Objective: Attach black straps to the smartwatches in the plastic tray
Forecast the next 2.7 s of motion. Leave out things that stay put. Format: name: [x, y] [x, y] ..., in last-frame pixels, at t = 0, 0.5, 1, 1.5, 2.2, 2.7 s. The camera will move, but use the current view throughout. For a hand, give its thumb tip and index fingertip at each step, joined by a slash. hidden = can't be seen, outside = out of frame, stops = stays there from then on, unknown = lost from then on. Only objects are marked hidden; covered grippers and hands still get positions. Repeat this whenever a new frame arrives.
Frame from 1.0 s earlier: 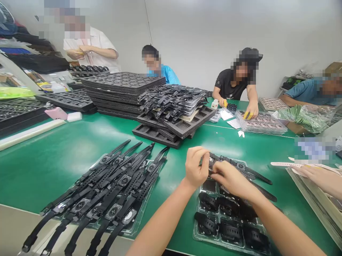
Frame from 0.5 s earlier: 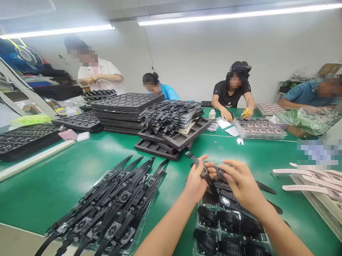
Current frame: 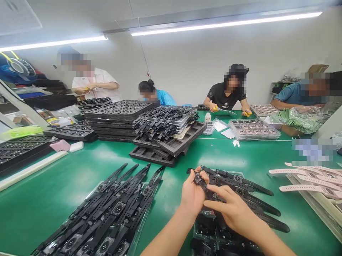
black smartwatch with black straps: [200, 180] [225, 188] [228, 193] [227, 193] [228, 192] [223, 189]
left hand: [194, 169]/[199, 168] [217, 193]/[226, 187] [229, 199]/[232, 190] [228, 194]/[230, 187] [230, 192]/[228, 187] [221, 183]/[222, 180]
right hand: [223, 201]/[207, 202] [229, 182]/[229, 181] [227, 188]/[229, 190] [229, 185]/[229, 185] [230, 187]/[227, 200] [227, 188]/[225, 185]

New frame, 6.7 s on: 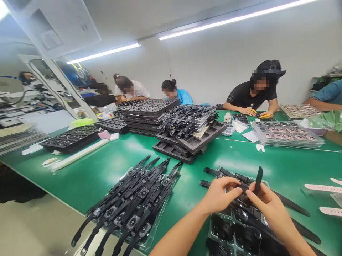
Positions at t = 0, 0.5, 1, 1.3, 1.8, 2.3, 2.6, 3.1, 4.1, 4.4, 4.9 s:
left hand: [241, 191]/[243, 187] [250, 202]/[245, 190] [244, 199]/[242, 187] [244, 197]/[243, 187] [243, 195]/[243, 186] [242, 196]/[242, 185] [244, 198]/[242, 186] [242, 197]/[241, 186] [242, 198]/[241, 184] [241, 195]/[243, 186] [239, 193]/[243, 186]

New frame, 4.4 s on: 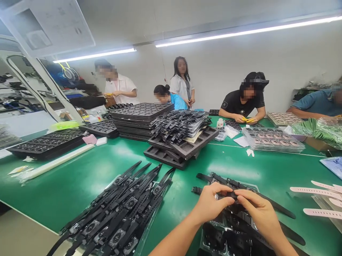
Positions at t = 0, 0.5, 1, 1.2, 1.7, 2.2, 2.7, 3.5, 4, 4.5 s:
black smartwatch with black straps: [234, 196] [232, 197] [233, 196] [236, 195] [235, 201] [234, 202] [230, 199] [212, 196] [217, 193] [235, 195]
left hand: [233, 201]/[234, 192] [231, 199]/[234, 191] [231, 200]/[235, 194] [233, 204]/[236, 192] [230, 199]/[239, 199] [229, 203]/[235, 201] [224, 196]/[233, 196] [212, 182]/[215, 182] [214, 185]/[218, 185] [240, 210]/[236, 183]
right hand: [236, 197]/[233, 193] [235, 198]/[231, 194] [236, 199]/[235, 199] [240, 193]/[237, 192] [233, 202]/[232, 196] [234, 201]/[232, 197] [236, 201]/[232, 196] [214, 208]/[210, 208] [226, 210]/[221, 207] [231, 193]/[230, 195]

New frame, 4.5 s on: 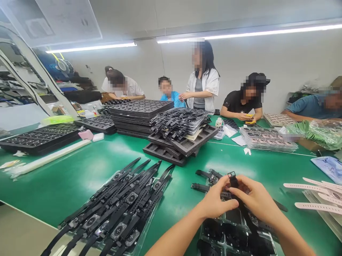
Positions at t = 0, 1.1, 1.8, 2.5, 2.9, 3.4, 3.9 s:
black smartwatch with black straps: [234, 191] [213, 182] [232, 191] [231, 193] [234, 191] [234, 194] [231, 191]
left hand: [239, 203]/[235, 179] [212, 170]/[215, 173] [227, 184]/[229, 184] [236, 200]/[235, 190] [237, 202]/[235, 185] [238, 202]/[237, 189] [230, 191]/[231, 183]
right hand: [230, 188]/[229, 190] [237, 182]/[235, 177] [240, 186]/[234, 182] [234, 189]/[234, 187] [238, 187]/[238, 185] [236, 189]/[236, 188] [238, 189]/[230, 180]

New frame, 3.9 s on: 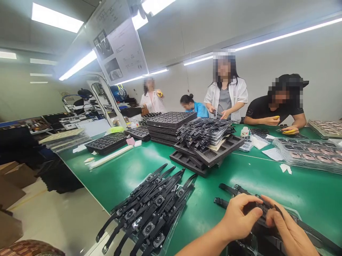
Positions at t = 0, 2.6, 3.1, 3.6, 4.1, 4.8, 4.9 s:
black smartwatch with black straps: [265, 212] [260, 208] [261, 208] [261, 207] [270, 221] [277, 244] [278, 245]
left hand: [262, 212]/[263, 202] [267, 216]/[259, 203] [265, 213]/[260, 202] [266, 212]/[265, 205] [276, 230]/[273, 227] [284, 237]/[288, 247] [284, 236]/[289, 249]
right hand: [273, 211]/[262, 198] [265, 221]/[262, 212] [264, 217]/[260, 211] [264, 217]/[263, 214] [268, 216]/[261, 216] [294, 200]/[290, 203] [295, 200]/[291, 203]

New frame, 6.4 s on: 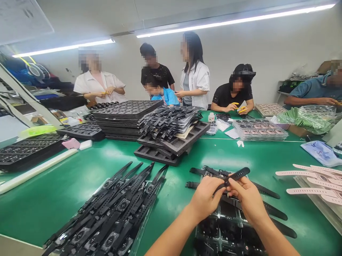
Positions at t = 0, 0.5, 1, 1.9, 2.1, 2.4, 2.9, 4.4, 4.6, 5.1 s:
black smartwatch with black straps: [226, 184] [226, 182] [219, 183] [222, 182] [224, 183] [225, 184] [226, 183] [217, 190] [220, 189] [224, 193]
left hand: [222, 189]/[227, 183] [221, 189]/[228, 185] [221, 182]/[223, 181] [221, 186]/[223, 176] [222, 186]/[224, 180] [222, 188]/[223, 180] [225, 188]/[222, 179] [217, 195]/[219, 188] [218, 195]/[217, 185] [220, 198]/[220, 190]
right hand: [229, 179]/[228, 179] [229, 178]/[228, 179] [222, 188]/[217, 176] [225, 185]/[225, 183] [226, 184]/[226, 182] [230, 182]/[230, 172] [234, 181]/[230, 179] [223, 192]/[219, 191] stops

